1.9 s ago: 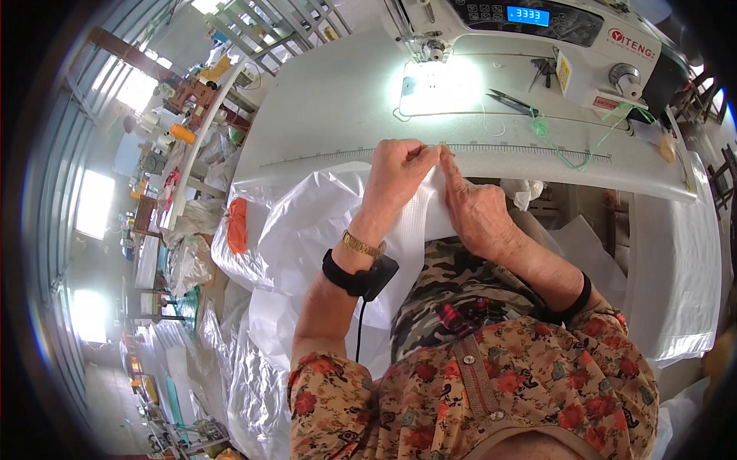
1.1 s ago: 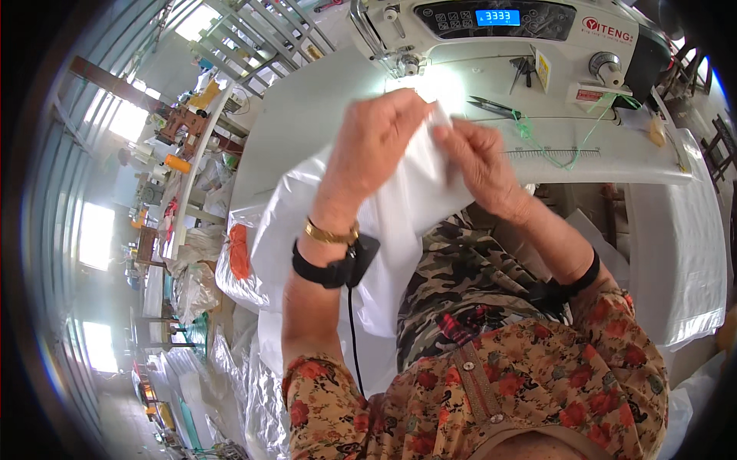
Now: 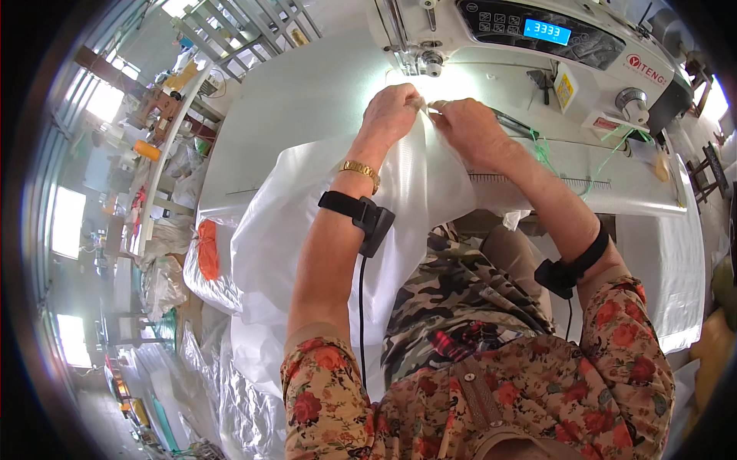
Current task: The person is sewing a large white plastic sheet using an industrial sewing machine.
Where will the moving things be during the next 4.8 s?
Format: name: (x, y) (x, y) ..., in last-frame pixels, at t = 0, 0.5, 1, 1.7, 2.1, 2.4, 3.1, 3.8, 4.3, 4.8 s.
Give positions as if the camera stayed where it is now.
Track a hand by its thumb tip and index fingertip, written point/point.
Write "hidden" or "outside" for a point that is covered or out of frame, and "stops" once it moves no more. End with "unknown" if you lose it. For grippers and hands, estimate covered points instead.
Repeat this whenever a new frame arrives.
large white plastic sheet: (305, 236) (304, 227) (314, 227) (320, 215) (317, 207) (312, 208) (309, 210) (306, 214) (298, 211) (319, 242)
left hand: (421, 103)/(414, 106) (415, 108)/(407, 106) (433, 158)/(425, 127) (419, 143)/(419, 116) (418, 142)/(416, 118) (417, 134)/(416, 115) (418, 122)/(412, 106) (409, 137)/(412, 120) (403, 132)/(407, 114) (406, 214)/(388, 178)
right hand: (445, 122)/(442, 120) (435, 127)/(430, 119) (432, 127)/(436, 121) (431, 125)/(433, 124) (428, 127)/(424, 122) (431, 122)/(436, 122) (433, 80)/(441, 65) (435, 78)/(440, 68) (429, 80)/(439, 67) (452, 115)/(453, 101)

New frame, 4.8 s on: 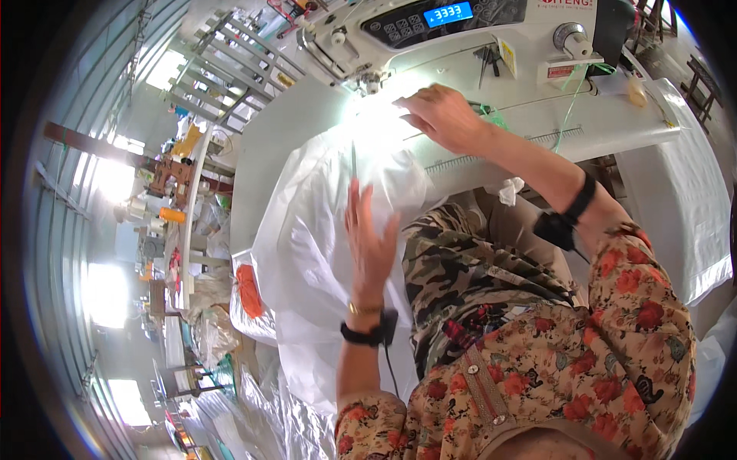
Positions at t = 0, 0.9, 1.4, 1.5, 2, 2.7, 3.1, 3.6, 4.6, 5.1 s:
large white plastic sheet: (325, 259) (330, 256) (335, 269) (347, 276) (351, 293) (350, 281) (348, 273) (328, 280) (354, 276) (354, 277)
left hand: (394, 218)/(370, 191) (390, 311)/(387, 305) (234, 369)/(232, 356) (267, 357)/(270, 347) (329, 333)/(313, 329) (420, 374)/(394, 379) (308, 383)/(286, 383) (219, 386)/(209, 383) (266, 238)/(261, 249) (322, 277)/(324, 278)
right hand: (406, 121)/(403, 108) (392, 237)/(389, 223) (431, 306)/(415, 301) (469, 280)/(479, 280) (445, 292)/(443, 274) (390, 260)/(375, 251) (385, 284)/(371, 273) (391, 323)/(385, 321) (380, 147)/(386, 143) (393, 284)/(398, 288)

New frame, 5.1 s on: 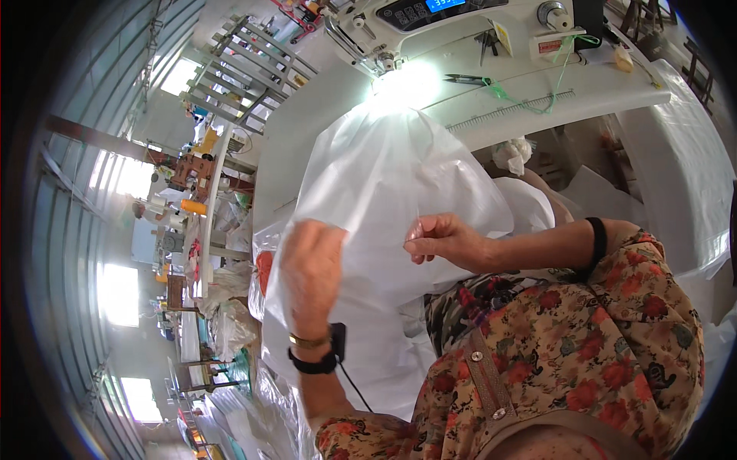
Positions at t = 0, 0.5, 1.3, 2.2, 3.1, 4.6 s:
large white plastic sheet: (368, 242) (371, 258) (369, 254) (367, 257) (350, 238) (362, 244)
left hand: (336, 233)/(338, 234) (434, 264)/(431, 259) (416, 257)/(416, 261) (431, 255)/(430, 262) (419, 271)/(422, 269) (460, 255)/(459, 253)
right hand: (406, 244)/(412, 251) (448, 276)/(456, 275) (476, 199)/(480, 182) (452, 296)/(452, 286) (385, 270)/(380, 263) (428, 134)/(425, 132)

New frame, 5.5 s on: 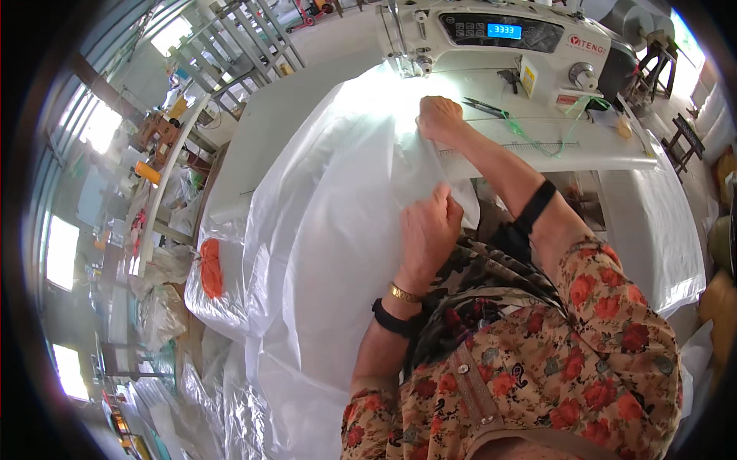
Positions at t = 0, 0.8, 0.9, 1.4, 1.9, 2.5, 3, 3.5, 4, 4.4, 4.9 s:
large white plastic sheet: (332, 242) (333, 235) (330, 233) (320, 238) (315, 260) (282, 217) (314, 263) (286, 281) (327, 253) (338, 258) (345, 260)
left hand: (450, 199)/(444, 203) (445, 204)/(439, 206) (439, 197)/(432, 196) (430, 157)/(421, 157) (381, 346)/(365, 342) (183, 270)/(160, 267) (306, 274)/(293, 270) (316, 274)/(307, 265) (215, 302)/(219, 276) (252, 310)/(251, 295) (348, 316)/(335, 317)
right hand: (423, 120)/(427, 119) (428, 153)/(426, 151) (424, 146)/(422, 145) (412, 117)/(416, 112) (470, 201)/(474, 183) (477, 278)/(430, 264) (461, 227)/(460, 195) (398, 228)/(390, 220) (363, 328)/(339, 337) (380, 320)/(356, 315) (400, 372)/(402, 355)

